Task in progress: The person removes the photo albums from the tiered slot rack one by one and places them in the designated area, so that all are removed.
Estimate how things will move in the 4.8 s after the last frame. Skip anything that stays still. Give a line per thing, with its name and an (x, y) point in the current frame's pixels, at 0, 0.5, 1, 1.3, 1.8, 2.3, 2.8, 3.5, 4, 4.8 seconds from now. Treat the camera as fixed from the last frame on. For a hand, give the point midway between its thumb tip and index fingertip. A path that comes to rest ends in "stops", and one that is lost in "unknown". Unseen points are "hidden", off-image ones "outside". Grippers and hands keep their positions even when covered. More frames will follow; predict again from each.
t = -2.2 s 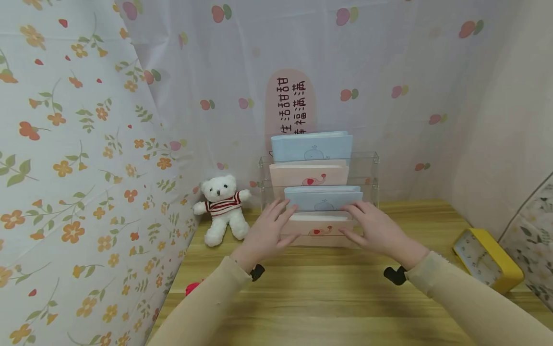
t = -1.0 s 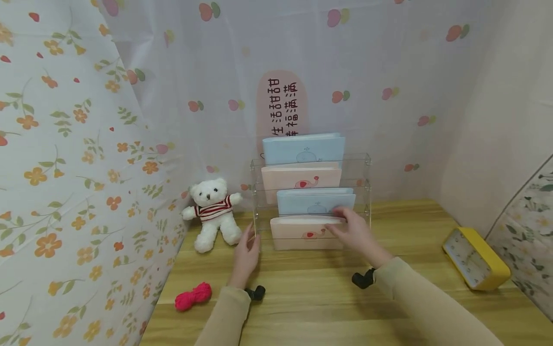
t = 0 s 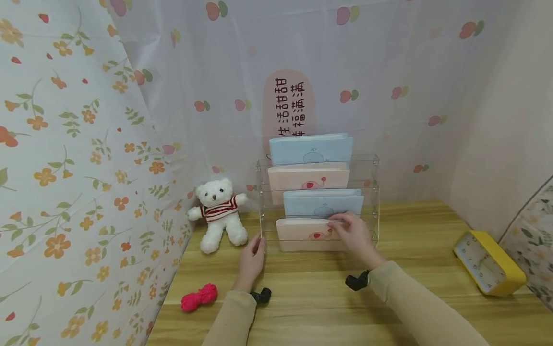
pink elephant photo album: (313, 235) (313, 220) (316, 262) (318, 275) (321, 290) (323, 310) (323, 318) stops
right hand: (333, 223) (340, 211) (338, 243) (337, 252) (336, 265) (336, 282) (335, 291) (350, 232) (362, 195) (345, 195)

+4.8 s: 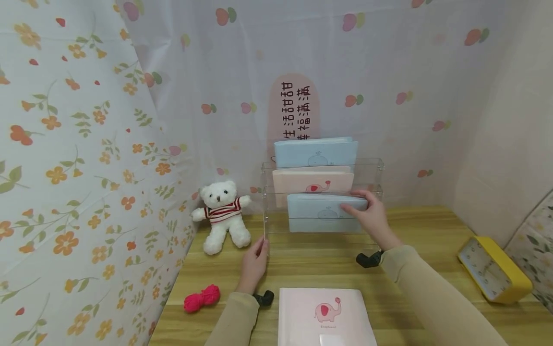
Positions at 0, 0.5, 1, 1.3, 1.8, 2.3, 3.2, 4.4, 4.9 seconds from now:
blue whale photo album: (327, 212) (326, 212) (321, 202) (318, 218) (321, 250) (325, 258) (324, 267) (323, 278) (323, 278)
right hand: (349, 198) (349, 200) (348, 193) (348, 203) (347, 234) (348, 241) (341, 247) (339, 262) (342, 265)

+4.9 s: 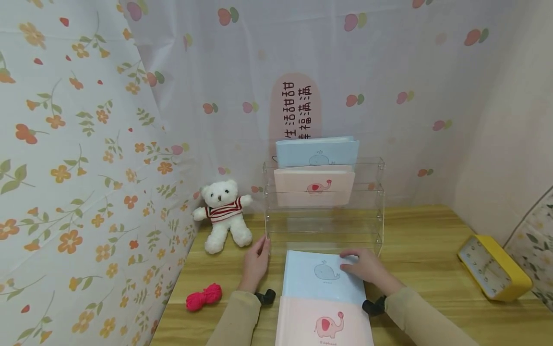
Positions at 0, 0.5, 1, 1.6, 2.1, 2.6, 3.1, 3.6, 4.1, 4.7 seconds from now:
pink elephant photo album: (314, 186) (314, 186) (314, 186) (314, 187) (313, 186) (312, 187) (319, 172) (366, 174) (409, 189) (440, 199)
right hand: (344, 264) (353, 241) (362, 179) (343, 167) (331, 172) (332, 173) (347, 161) (403, 168) (455, 193) (487, 211)

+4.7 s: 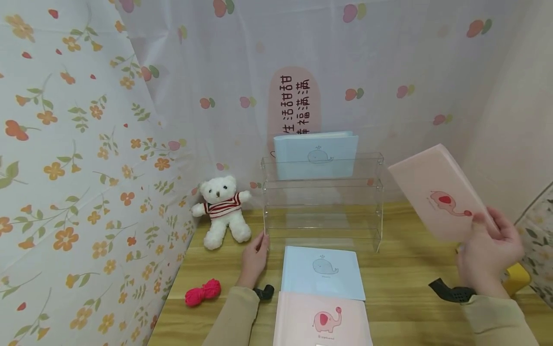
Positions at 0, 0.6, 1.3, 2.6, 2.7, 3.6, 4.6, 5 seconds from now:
pink elephant photo album: (439, 195) (416, 209) (405, 223) (388, 228) stops
blue whale photo album: (315, 157) (315, 157) (315, 157) (315, 157) (315, 157) (315, 157) (311, 157) (306, 147)
right hand: (486, 207) (452, 217) (432, 222) (422, 228) (416, 216) (355, 133) (333, 139) (333, 133)

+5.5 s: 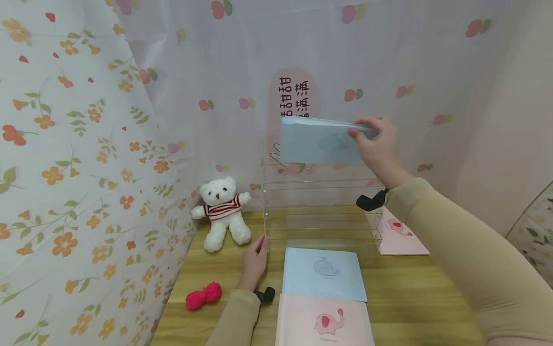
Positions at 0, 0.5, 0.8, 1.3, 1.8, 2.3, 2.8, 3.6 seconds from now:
blue whale photo album: (325, 141) (356, 188) (372, 213) (398, 250) (418, 267) (422, 271) (418, 272) (418, 282)
right hand: (354, 127) (384, 173) (398, 199) (425, 234) (444, 246) (445, 247) (439, 252) (428, 261)

